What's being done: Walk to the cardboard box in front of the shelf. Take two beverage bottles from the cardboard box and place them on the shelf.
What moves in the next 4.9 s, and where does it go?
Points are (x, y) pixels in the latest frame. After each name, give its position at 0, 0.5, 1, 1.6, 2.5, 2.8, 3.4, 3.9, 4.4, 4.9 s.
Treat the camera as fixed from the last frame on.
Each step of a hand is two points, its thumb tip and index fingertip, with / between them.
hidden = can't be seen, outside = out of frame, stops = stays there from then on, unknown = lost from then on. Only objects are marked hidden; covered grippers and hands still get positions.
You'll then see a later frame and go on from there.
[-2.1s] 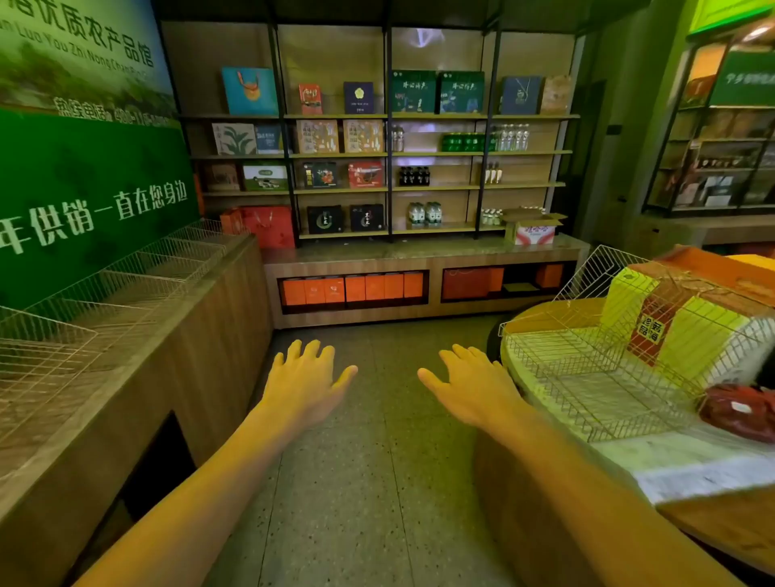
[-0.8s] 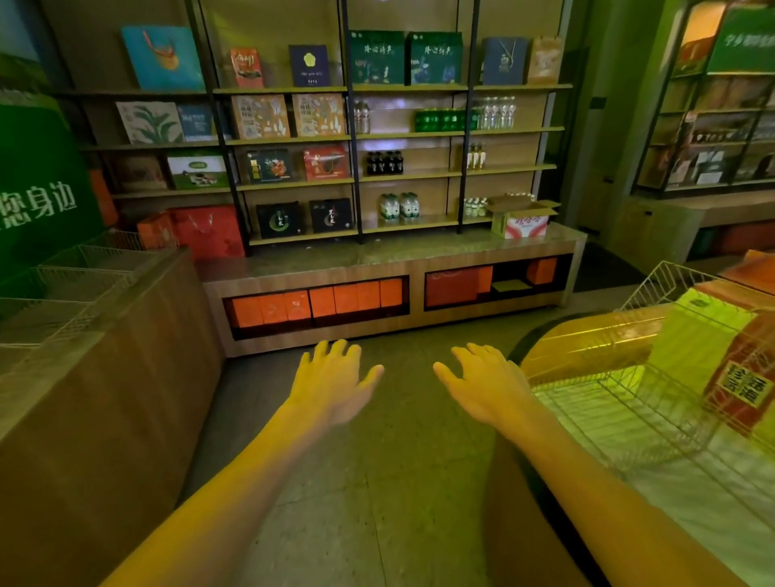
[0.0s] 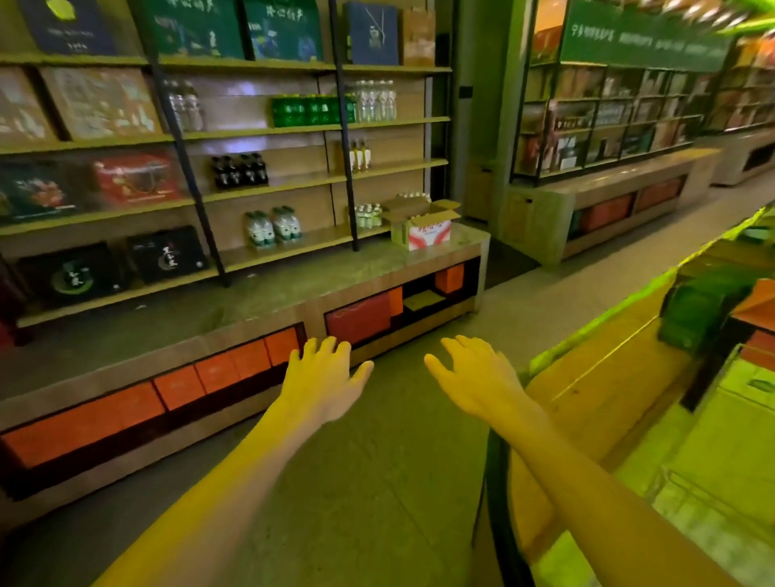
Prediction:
Nescafe coffee bottle: hidden hidden hidden hidden hidden (410, 223) (410, 223) (410, 231) (409, 221) (412, 177)
Nescafe coffee bottle: hidden hidden hidden hidden (422, 222) (422, 222) (422, 222) (422, 227) (421, 218) (422, 173)
left hand: (371, 359)/(348, 347) (410, 252)/(397, 251) (414, 216)/(406, 216) (428, 193)/(424, 195) (422, 198)/(416, 202) (417, 203)/(413, 208) (414, 214)/(406, 219) (415, 230)/(407, 233) (414, 221)/(409, 222) (417, 180)/(414, 179)
right hand: (427, 353)/(443, 335) (438, 247)/(448, 243) (434, 214)/(442, 212) (440, 188)/(446, 189) (431, 186)/(433, 188) (426, 193)/(427, 196) (421, 212)/(422, 214) (420, 227)/(419, 228) (419, 219)/(418, 219) (419, 176)/(418, 174)

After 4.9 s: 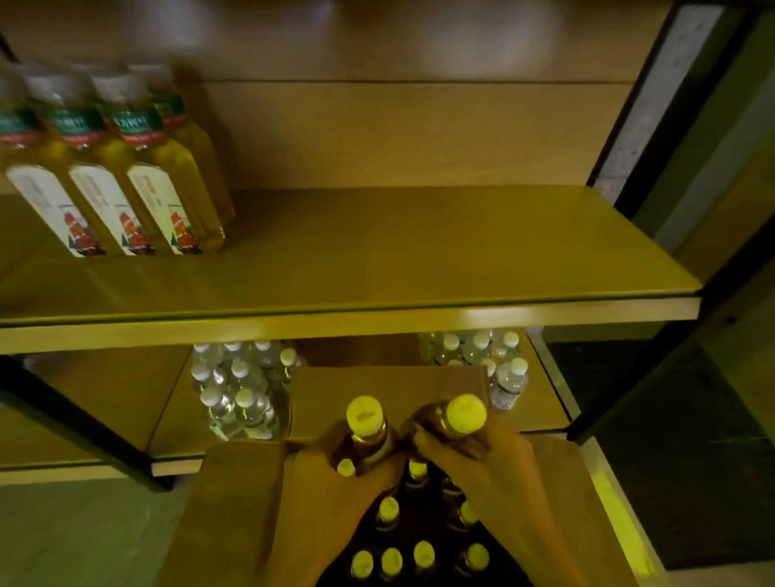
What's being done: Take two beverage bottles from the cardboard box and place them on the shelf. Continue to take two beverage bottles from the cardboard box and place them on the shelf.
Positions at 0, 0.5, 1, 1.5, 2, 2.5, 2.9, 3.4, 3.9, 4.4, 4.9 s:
Nescafe coffee bottle: (368, 441) (373, 221) (368, 216) (367, 209) (358, 162) (357, 150) stops
Nescafe coffee bottle: (453, 434) (431, 214) (419, 216) (418, 211) (398, 161) (394, 148) stops
left hand: (403, 462)/(386, 443) (399, 226)/(383, 196) (393, 238)/(367, 203) (391, 255)/(357, 217) (373, 205)/(355, 186) (370, 190)/(353, 171) (371, 183)/(341, 188) (379, 250)/(359, 233) (375, 400)/(350, 362) (382, 506)/(367, 493) (403, 523)/(386, 505)
right hand: (420, 445)/(429, 419) (412, 205)/(416, 189) (399, 219)/(424, 192) (397, 256)/(424, 224) (385, 201)/(406, 177) (381, 185)/(401, 165) (391, 189)/(409, 167) (417, 242)/(435, 220) (430, 413)/(439, 386) (420, 503)/(429, 493) (407, 487)/(423, 471)

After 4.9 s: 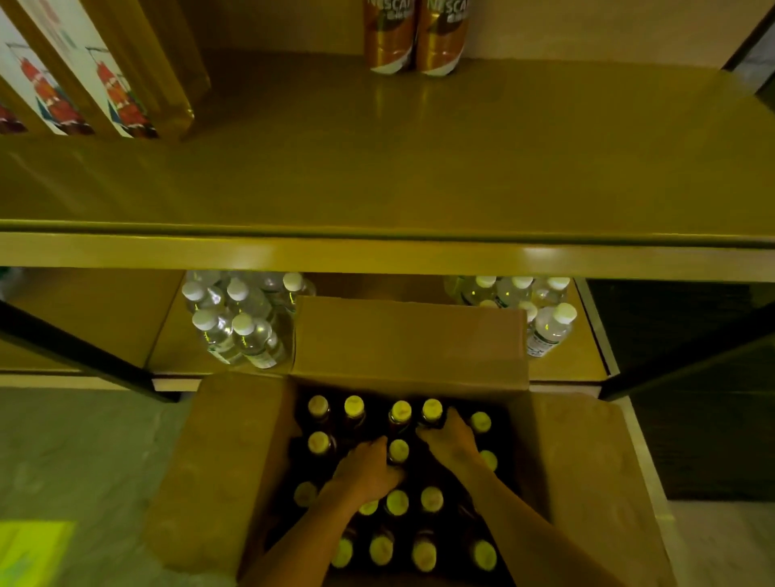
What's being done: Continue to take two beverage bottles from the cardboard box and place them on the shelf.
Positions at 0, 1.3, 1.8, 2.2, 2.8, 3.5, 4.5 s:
Nescafe coffee bottle: (397, 454) (401, 309) (398, 91) (396, 92) (395, 17) stops
Nescafe coffee bottle: (431, 416) (570, 338) (489, 94) (485, 92) (462, 25) (456, 12) (456, 12)
left hand: (412, 466)/(395, 442) (448, 363)/(421, 313) (430, 93)/(414, 40) (428, 159)/(392, 82) (424, 84)/(395, 61) (426, 37)/(366, 80) (393, 438)/(365, 396)
right hand: (419, 428)/(436, 412) (515, 383)/(534, 309) (450, 86)/(474, 52) (434, 154)/(490, 96) (441, 75)/(456, 46) (448, 59)/(470, 51) (445, 425)/(459, 396)

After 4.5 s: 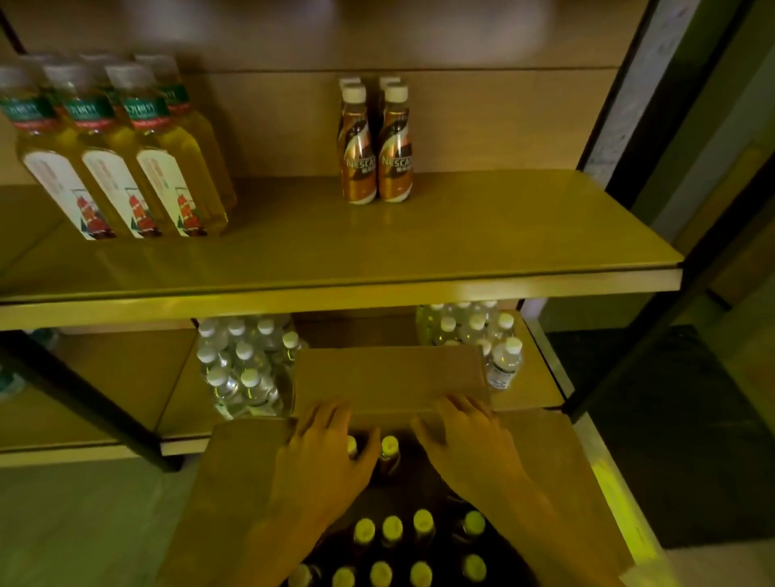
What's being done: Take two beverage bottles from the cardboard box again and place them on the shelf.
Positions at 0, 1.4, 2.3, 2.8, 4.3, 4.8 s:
Nescafe coffee bottle: (350, 450) (349, 458) (366, 364) (372, 198) (360, 166) (360, 162)
Nescafe coffee bottle: (389, 455) (391, 457) (417, 360) (422, 194) (401, 166) (401, 161)
left hand: (378, 432)/(355, 409) (363, 462)/(358, 464) (397, 385)/(371, 355) (396, 206)/(381, 185) (376, 202)/(363, 182) (377, 200)/(354, 197)
right hand: (416, 417)/(426, 401) (378, 466)/(387, 455) (400, 390)/(412, 354) (411, 204)/(419, 180) (395, 197)/(405, 170) (396, 195)/(411, 176)

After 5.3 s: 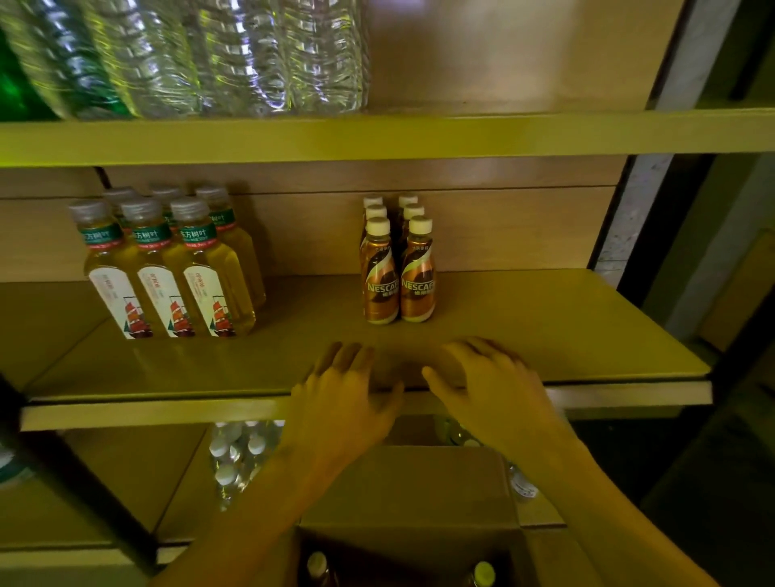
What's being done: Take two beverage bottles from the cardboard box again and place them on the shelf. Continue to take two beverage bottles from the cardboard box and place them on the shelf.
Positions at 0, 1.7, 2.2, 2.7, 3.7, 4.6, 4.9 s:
Nescafe coffee bottle: (482, 576) (479, 576) (480, 576) (449, 538) (382, 303) (384, 299) (383, 291)
Nescafe coffee bottle: hidden outside outside (491, 585) (428, 306) (429, 298) (427, 289)
left hand: (402, 383)/(377, 357) outside/(471, 573) outside/(488, 581) (471, 563)/(456, 530) (393, 300)/(384, 284) (406, 338)/(383, 305) (404, 330)/(382, 300)
right hand: (428, 368)/(441, 343) outside outside outside/(478, 558) (417, 305)/(420, 289) (410, 337)/(440, 304) (407, 330)/(435, 301)

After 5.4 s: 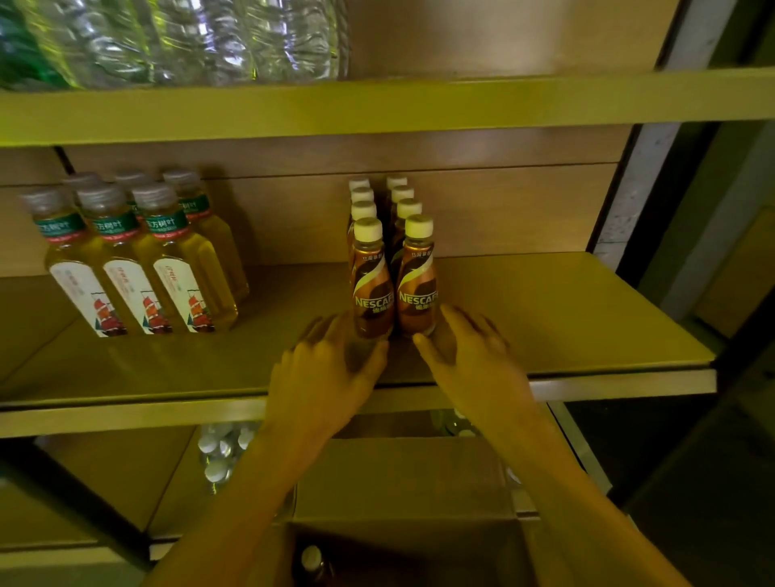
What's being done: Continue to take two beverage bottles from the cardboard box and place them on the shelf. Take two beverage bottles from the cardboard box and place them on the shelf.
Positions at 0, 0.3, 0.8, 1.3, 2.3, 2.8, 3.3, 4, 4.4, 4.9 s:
Nescafe coffee bottle: outside outside outside outside outside outside (350, 486) (378, 317) stops
Nescafe coffee bottle: (315, 565) (315, 565) (315, 565) (315, 565) (316, 560) (356, 551) (424, 470) (431, 312) stops
left hand: (387, 342)/(360, 317) (378, 425)/(348, 394) (371, 575)/(347, 533) outside outside (332, 578)/outside (375, 496)/(347, 469) (400, 313)/(385, 296) (398, 321)/(377, 295) (403, 359)/(372, 325)
right hand: (419, 337)/(442, 306) (433, 420)/(450, 386) (414, 552)/(426, 506) outside/(378, 569) (311, 568)/(317, 581) (342, 561)/(344, 552) (405, 495)/(415, 466) (416, 304)/(429, 309) (416, 310)/(422, 308) (410, 357)/(442, 321)

